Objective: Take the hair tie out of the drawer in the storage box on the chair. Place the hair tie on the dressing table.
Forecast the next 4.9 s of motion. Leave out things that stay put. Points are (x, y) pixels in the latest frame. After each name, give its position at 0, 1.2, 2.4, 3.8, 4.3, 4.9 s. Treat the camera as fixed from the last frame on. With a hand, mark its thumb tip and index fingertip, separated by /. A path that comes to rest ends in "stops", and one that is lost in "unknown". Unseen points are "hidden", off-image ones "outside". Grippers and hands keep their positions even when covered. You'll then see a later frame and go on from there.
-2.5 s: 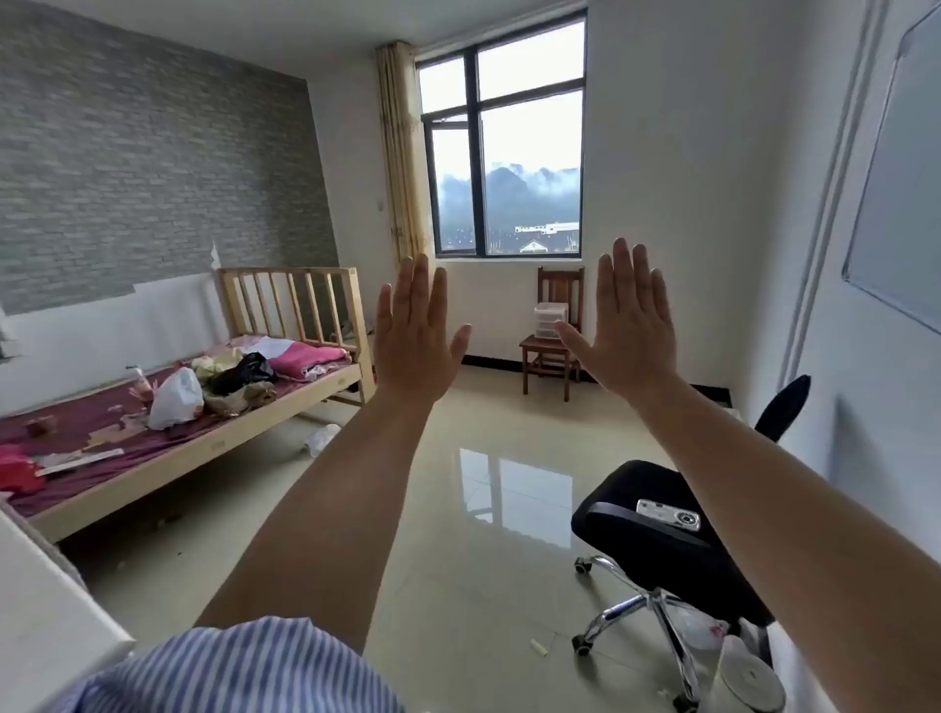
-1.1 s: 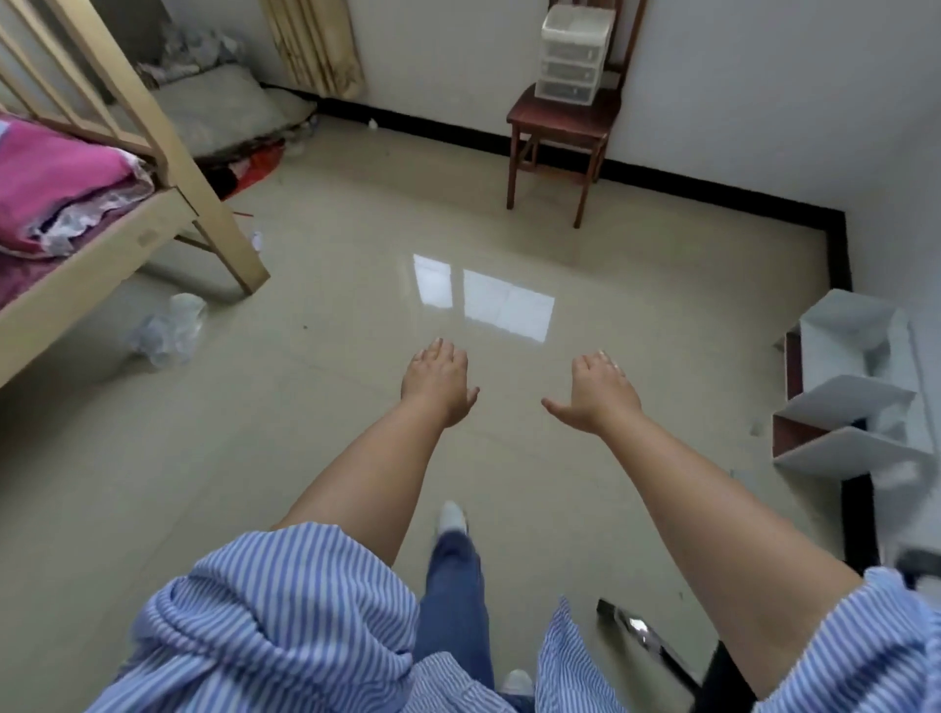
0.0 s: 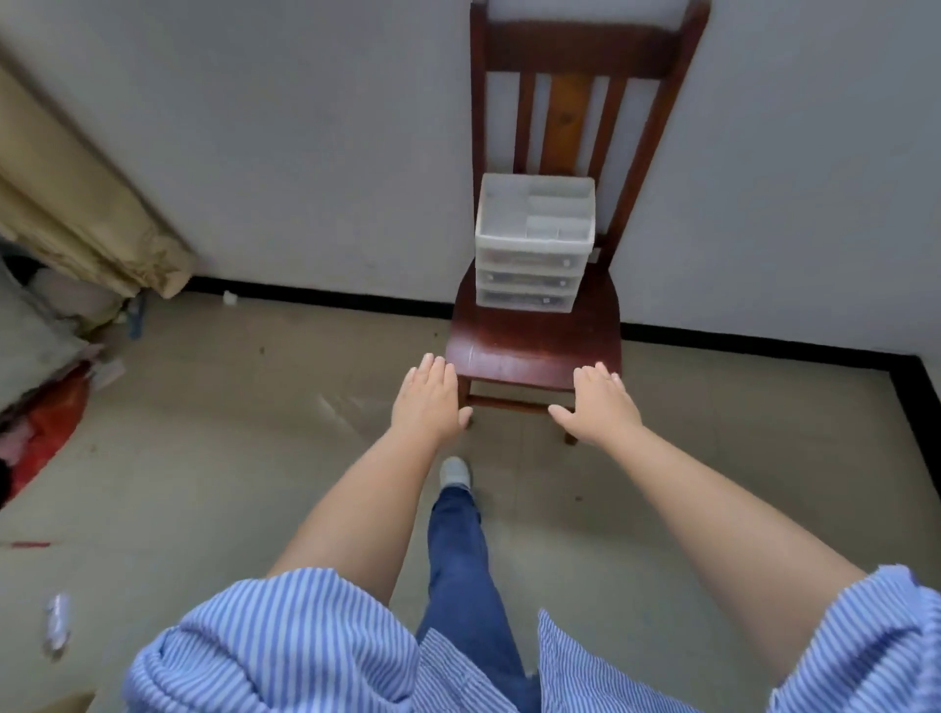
clear plastic drawer: (525, 298) (533, 300) (541, 272) (541, 272) hidden hidden
grey scrunchie: hidden (501, 277) (506, 303) (666, 215) outside hidden
yellow hair tie: hidden (527, 297) (541, 346) (698, 209) outside hidden
left hand: (468, 402)/(445, 355) (492, 289)/(480, 258) (507, 301)/(505, 303) (666, 206)/(662, 213) outside unknown
right hand: (552, 406)/(579, 389) (527, 322)/(530, 317) (541, 345)/(536, 339) (709, 215)/(701, 217) outside unknown

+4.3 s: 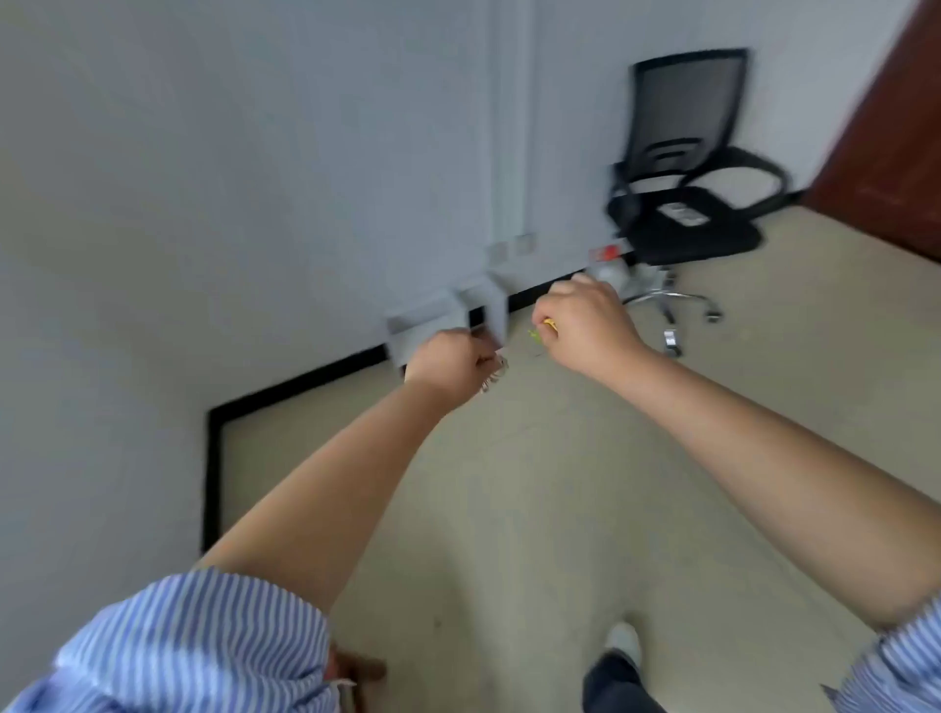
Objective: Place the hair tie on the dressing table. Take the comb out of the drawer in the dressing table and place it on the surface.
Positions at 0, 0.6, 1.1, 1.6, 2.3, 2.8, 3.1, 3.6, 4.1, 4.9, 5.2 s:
grey scrunchie: (494, 370) outside outside outside outside outside outside stops
yellow hair tie: (544, 328) outside outside outside outside outside outside outside stops
left hand: (495, 356)/(490, 360) outside outside outside outside outside outside outside outside outside outside
right hand: (543, 316)/(534, 320) outside outside outside outside outside outside outside outside outside outside

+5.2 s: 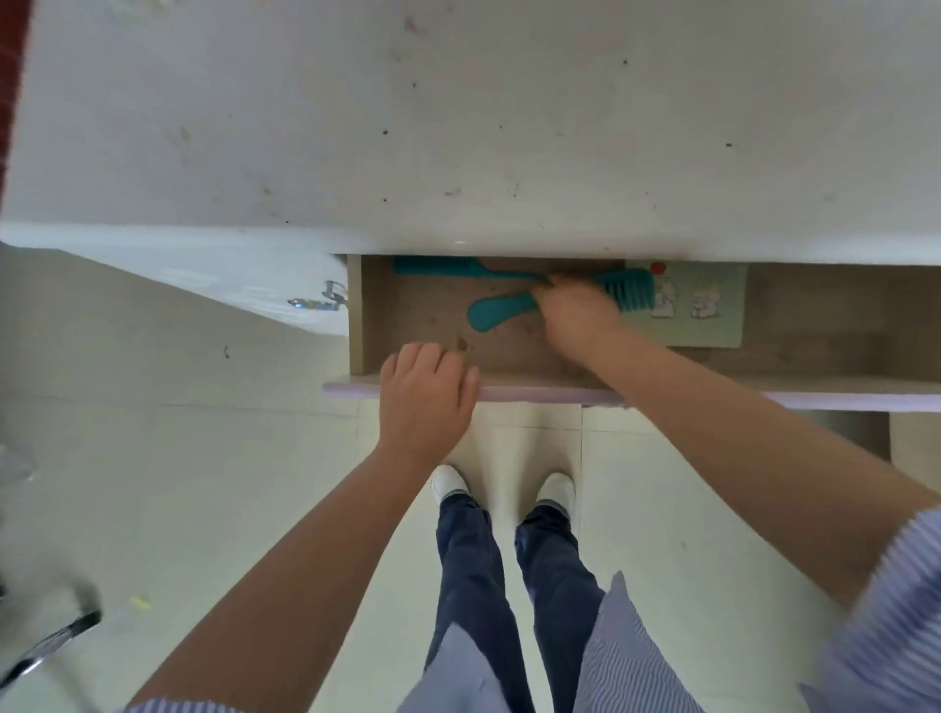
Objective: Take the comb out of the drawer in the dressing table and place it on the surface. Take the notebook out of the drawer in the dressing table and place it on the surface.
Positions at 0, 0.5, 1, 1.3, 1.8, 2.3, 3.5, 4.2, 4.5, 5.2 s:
wooden drawer with lilac front: (632, 345) (632, 345) (632, 345) (632, 345) (632, 345) (632, 345) (632, 345) (632, 345) (632, 345) (639, 286)
teal wide-tooth comb: (559, 298) (665, 326) (677, 349) (695, 325) (514, 104) (470, 62) stops
teal tail comb: (468, 268) (468, 268) (461, 328) (560, 317) (389, 59) (382, 71) (400, 68) stops
pale green notebook: (688, 304) (688, 304) (688, 304) (688, 304) (688, 304) (688, 304) (699, 335) (676, 144) (686, 94) (686, 94)
left hand: (464, 367)/(449, 387) (499, 312)/(511, 284) (538, 315)/(528, 303) (485, 358)/(520, 336) (404, 135)/(417, 128) (321, 198)/(357, 163) (649, 359)/(622, 393) (606, 183)/(582, 189) (656, 234)/(614, 200) (599, 310)/(553, 222)
right hand: (547, 307)/(541, 293) (629, 340)/(616, 330) (642, 348)/(646, 325) (648, 320)/(645, 312) (562, 195)/(519, 134) (515, 139)/(496, 101) (719, 345)/(749, 370) (705, 166)/(706, 181) (754, 237)/(768, 204) (780, 324)/(813, 233)

